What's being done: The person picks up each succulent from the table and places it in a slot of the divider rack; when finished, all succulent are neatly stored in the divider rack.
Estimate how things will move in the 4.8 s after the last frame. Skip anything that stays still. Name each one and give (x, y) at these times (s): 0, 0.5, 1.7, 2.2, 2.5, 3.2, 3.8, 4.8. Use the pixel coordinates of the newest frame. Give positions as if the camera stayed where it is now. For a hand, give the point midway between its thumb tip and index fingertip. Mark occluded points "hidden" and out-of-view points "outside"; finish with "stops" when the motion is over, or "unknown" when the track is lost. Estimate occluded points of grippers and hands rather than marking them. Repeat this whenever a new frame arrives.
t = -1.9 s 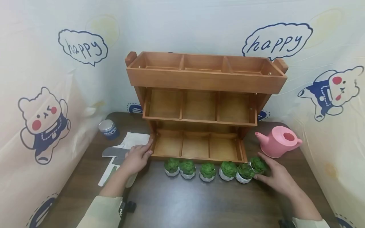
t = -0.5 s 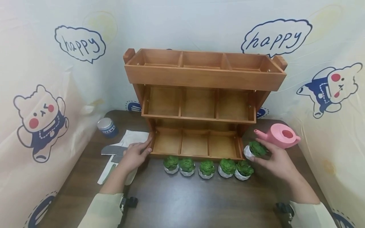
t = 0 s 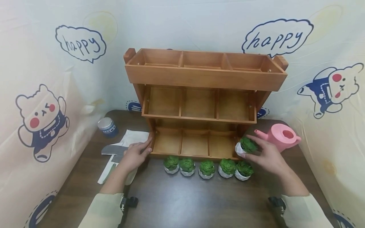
green succulent in white pot: (246, 146) (237, 146) (231, 150) stops
right hand: (239, 146) (230, 146) (225, 150) (227, 151) (228, 151) (237, 156) (238, 164) (237, 166)

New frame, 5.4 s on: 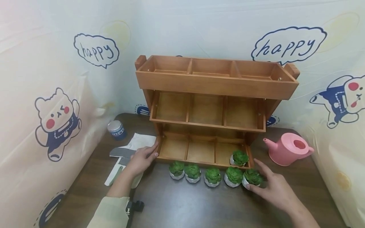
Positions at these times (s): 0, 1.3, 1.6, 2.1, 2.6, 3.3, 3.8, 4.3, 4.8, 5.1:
green succulent in white pot: (252, 180) (246, 173) (242, 170) (235, 165) (226, 162) (217, 156) (212, 153) (209, 152) stops
right hand: (245, 173) (239, 169) (235, 167) (227, 162) (218, 158) (209, 153) (204, 150) (201, 150) stops

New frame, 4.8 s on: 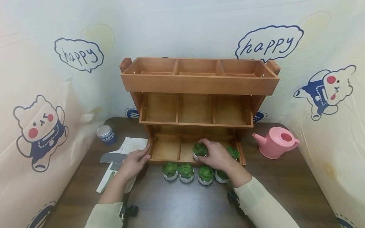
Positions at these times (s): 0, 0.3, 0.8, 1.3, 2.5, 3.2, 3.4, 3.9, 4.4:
right hand: (192, 150) (191, 151) (192, 153) (193, 153) (205, 158) (211, 166) (212, 168) (215, 176) (216, 180)

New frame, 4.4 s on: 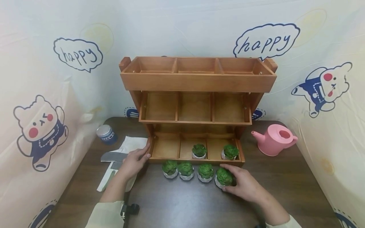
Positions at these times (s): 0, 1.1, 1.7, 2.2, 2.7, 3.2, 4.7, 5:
green succulent in white pot: (224, 178) (222, 172) (216, 168) (205, 164) (195, 160) (187, 158) (167, 147) (164, 147)
right hand: (216, 177) (215, 170) (208, 166) (198, 161) (188, 158) (179, 156) (159, 146) (156, 145)

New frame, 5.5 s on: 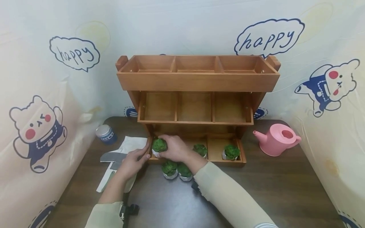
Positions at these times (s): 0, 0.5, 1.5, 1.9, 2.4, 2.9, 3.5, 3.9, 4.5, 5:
right hand: (152, 146) (150, 148) (151, 149) (153, 148) (158, 149) (162, 151) (167, 152) (175, 156) (187, 163) (196, 166)

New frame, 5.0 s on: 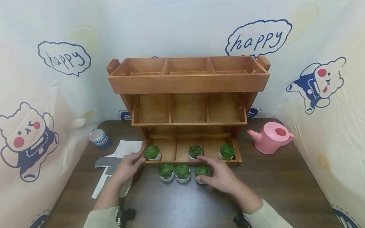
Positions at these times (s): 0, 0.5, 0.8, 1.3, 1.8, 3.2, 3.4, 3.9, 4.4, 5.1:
green succulent in white pot: (202, 174) (203, 173) (204, 176) (203, 178) (204, 178) (205, 159) (206, 156) (207, 146) (209, 138) (213, 126)
right hand: (192, 168) (194, 170) (194, 174) (195, 177) (196, 177) (198, 157) (199, 154) (201, 145) (205, 135) (209, 122)

